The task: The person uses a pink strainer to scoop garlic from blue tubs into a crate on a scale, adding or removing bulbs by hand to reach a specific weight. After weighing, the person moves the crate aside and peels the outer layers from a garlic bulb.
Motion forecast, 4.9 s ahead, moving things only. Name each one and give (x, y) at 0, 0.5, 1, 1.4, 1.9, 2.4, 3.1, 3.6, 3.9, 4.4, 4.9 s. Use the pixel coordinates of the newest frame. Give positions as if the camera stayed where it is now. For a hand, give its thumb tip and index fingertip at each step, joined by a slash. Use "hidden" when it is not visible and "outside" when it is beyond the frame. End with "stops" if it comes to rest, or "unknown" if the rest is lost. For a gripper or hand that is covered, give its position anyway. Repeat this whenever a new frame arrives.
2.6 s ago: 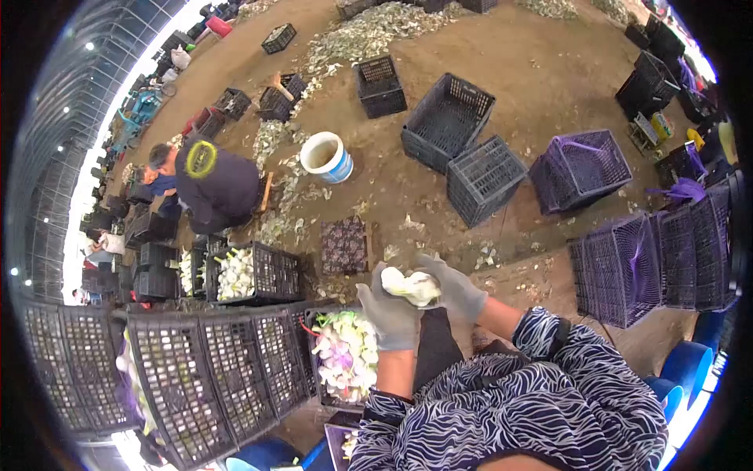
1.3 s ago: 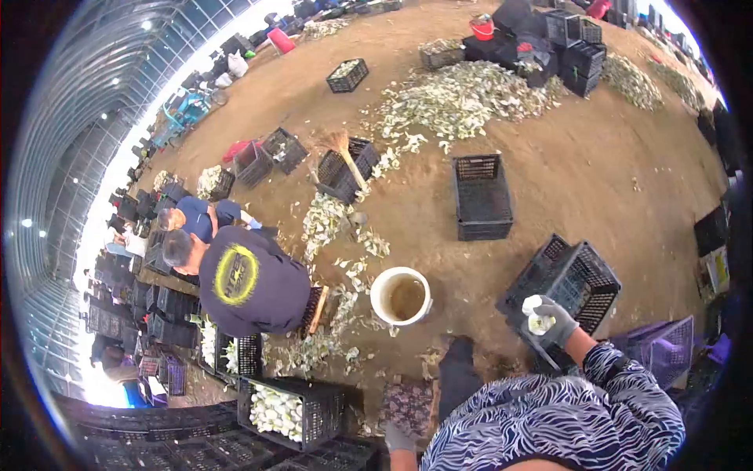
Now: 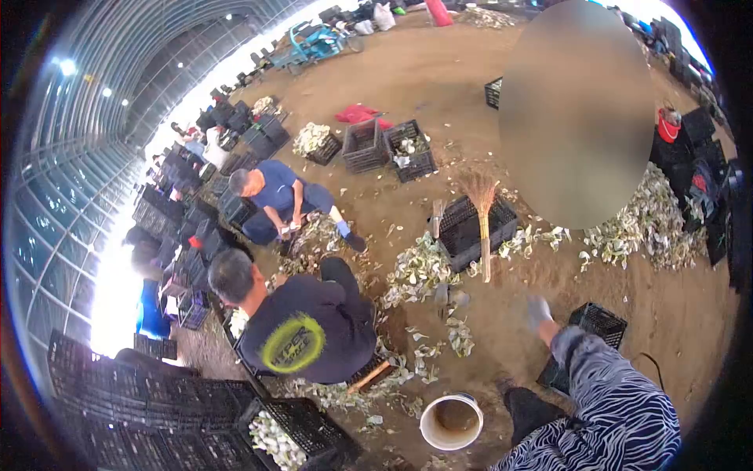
left hand: (397, 439)/(400, 438) outside outside unknown
right hand: (527, 314)/(526, 303) (542, 416)/(542, 414) outside outside outside outside outside unknown

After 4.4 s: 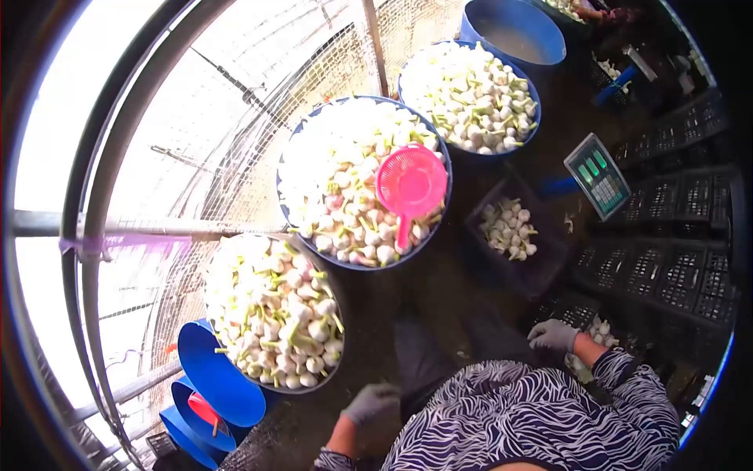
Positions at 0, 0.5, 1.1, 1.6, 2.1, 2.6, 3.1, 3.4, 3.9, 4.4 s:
pink plastic strainer: (412, 183) (410, 178) (411, 151) (409, 161) (401, 190) (366, 185) (382, 181) (469, 212) (565, 222) (385, 186)
left hand: (397, 401)/(398, 393) (305, 213)/(280, 208) (306, 205)/(291, 202) (306, 208)/(291, 205) (304, 211)/(292, 204) (304, 209)/(289, 207) (310, 222)/(296, 213) (305, 207)/(291, 207) stops
right hand: (532, 344)/(529, 340) (407, 200)/(404, 200) (427, 168)/(430, 136) (415, 181)/(427, 160) (396, 205)/(392, 204) (386, 201)/(386, 201) (403, 209)/(398, 202) (484, 240)/(482, 233) (568, 250)/(584, 228) (406, 204)/(407, 172)

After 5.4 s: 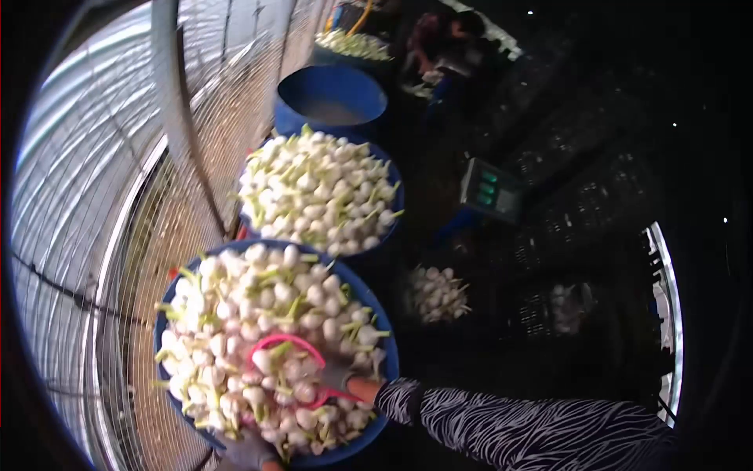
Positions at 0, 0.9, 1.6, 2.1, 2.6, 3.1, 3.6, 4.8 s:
pink plastic strainer: (288, 370) (416, 330) (502, 279) (500, 323) (501, 294) (519, 314) (530, 338) (469, 294)
left hand: (239, 425)/(220, 434) (239, 420)/(221, 422) (462, 291)/(456, 280) (460, 280)/(453, 282) (453, 282)/(450, 284) (476, 348)/(471, 340) (477, 295)/(473, 279) (430, 284)/(427, 276)
right hand: (317, 372)/(321, 368) (454, 343)/(433, 331) (515, 296)/(519, 285) (507, 334)/(508, 334) (507, 312)/(514, 302) (527, 325)/(530, 324) (536, 348)/(539, 346) (492, 307)/(488, 312)

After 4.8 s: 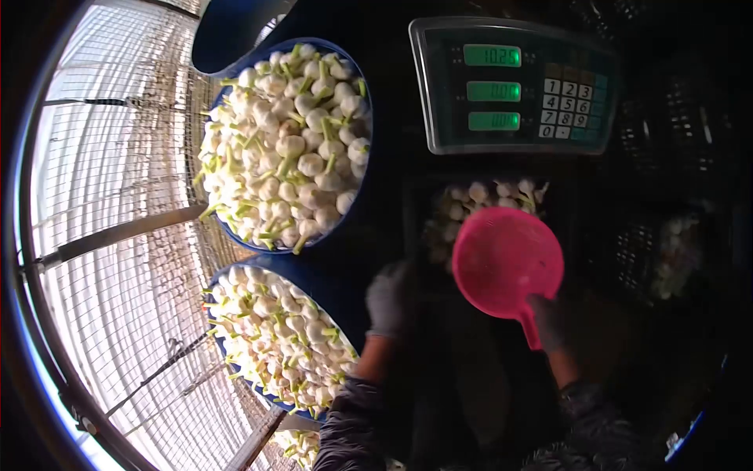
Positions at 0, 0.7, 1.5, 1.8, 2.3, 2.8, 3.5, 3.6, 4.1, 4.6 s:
pink plastic strainer: (507, 263) (561, 305) (564, 343) (569, 343) (566, 342) (558, 331) (538, 278) (535, 260) (479, 249) (538, 248)
left hand: (413, 281)/(411, 265) (432, 230)/(429, 224) (431, 234)/(428, 215) (434, 220)/(435, 198) (400, 236)/(402, 229) (399, 237)/(401, 230) (395, 236)/(396, 232) (397, 238)/(398, 233) (404, 225)/(407, 223) (401, 224)/(402, 221)
right hand: (534, 298)/(532, 298) (568, 337)/(564, 338) (566, 375)/(566, 373) (570, 373)/(574, 369) (569, 372)/(577, 367) (565, 363)/(569, 357) (552, 307)/(564, 287) (552, 286)/(565, 264) (451, 284)/(458, 256) (552, 286)/(569, 267)

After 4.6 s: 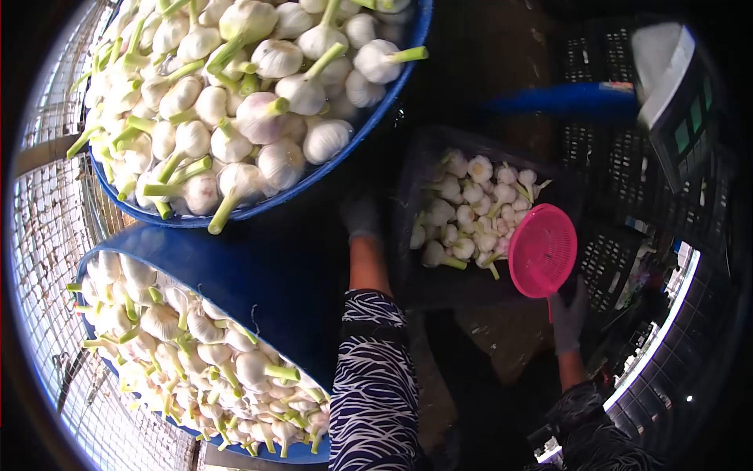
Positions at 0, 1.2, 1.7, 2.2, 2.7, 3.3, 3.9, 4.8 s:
pink plastic strainer: (542, 251) outside (267, 30) (284, 44) (256, 58) (231, 6) (547, 219) outside
left hand: (369, 191)/(368, 186) (143, 233)/(124, 247) (151, 233)/(130, 243) (140, 229)/(124, 240) (144, 229)/(125, 238) (146, 226)/(130, 238) (148, 216)/(146, 225) (145, 229)/(126, 239)
right hand: (558, 295)/(576, 277) (381, 57)/outside (309, 71)/outside (280, 82)/(282, 85) (259, 88)/(258, 91) (290, 39)/(292, 51) (565, 254)/(595, 211) outside

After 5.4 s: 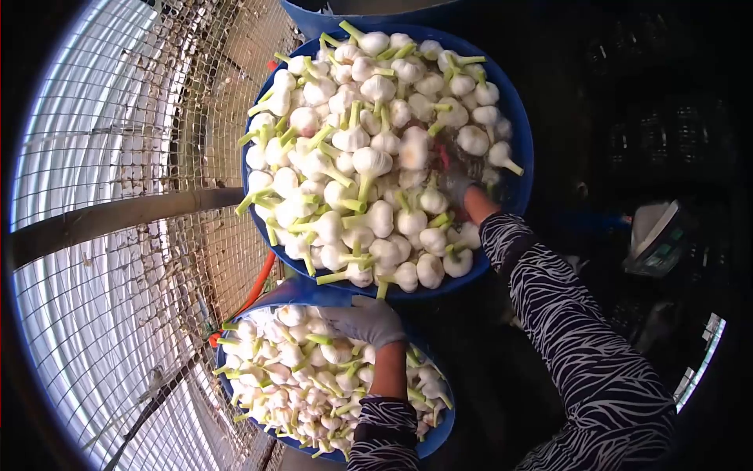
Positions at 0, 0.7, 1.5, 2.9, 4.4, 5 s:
pink plastic strainer: (441, 157) (444, 172) (580, 293) (417, 154) (578, 316) (603, 325)
left hand: (351, 300)/(324, 302) (355, 300)/(326, 301) (346, 295)/(327, 294) (356, 298)/(331, 299) (337, 290)/(323, 295) (563, 281)/(559, 275)
right hand: (438, 188)/(435, 183) (478, 210)/(470, 209) (593, 312)/(601, 291) (432, 191)/(455, 152) (585, 347)/(576, 331) (600, 346)/(595, 342)

